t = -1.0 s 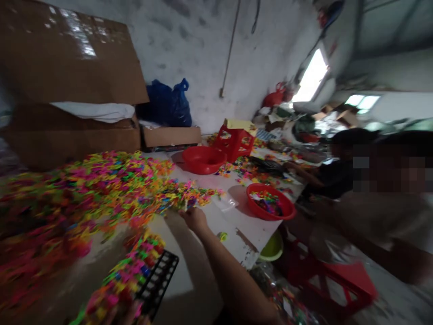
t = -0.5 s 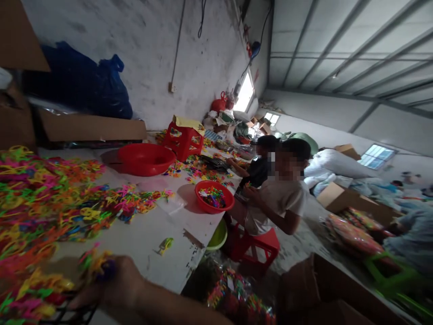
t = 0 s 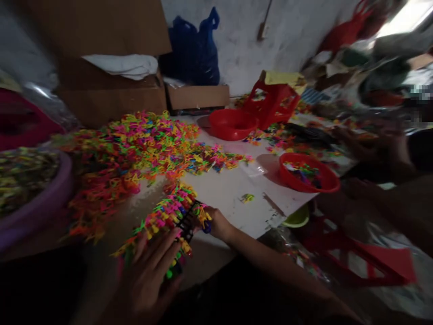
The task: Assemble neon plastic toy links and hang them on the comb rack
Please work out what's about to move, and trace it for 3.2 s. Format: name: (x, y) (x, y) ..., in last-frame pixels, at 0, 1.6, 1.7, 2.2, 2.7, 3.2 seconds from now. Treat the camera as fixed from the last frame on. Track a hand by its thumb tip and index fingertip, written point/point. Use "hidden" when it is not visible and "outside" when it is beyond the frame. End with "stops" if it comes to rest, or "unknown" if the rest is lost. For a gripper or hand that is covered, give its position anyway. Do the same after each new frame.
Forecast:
small bunch of neon plastic links: (202, 217) (186, 240) (186, 240) (183, 241) (171, 242) (170, 240)
left hand: (174, 277)/(180, 246) (186, 251)/(190, 226) (185, 249)/(187, 223) (182, 249)/(183, 215) (173, 249)/(171, 230) (168, 248)/(167, 225)
right hand: (189, 227)/(196, 232) (221, 173)/(225, 175) (220, 180)/(223, 180) (191, 240)/(181, 230) (178, 249)/(173, 238) (173, 245)/(173, 239)

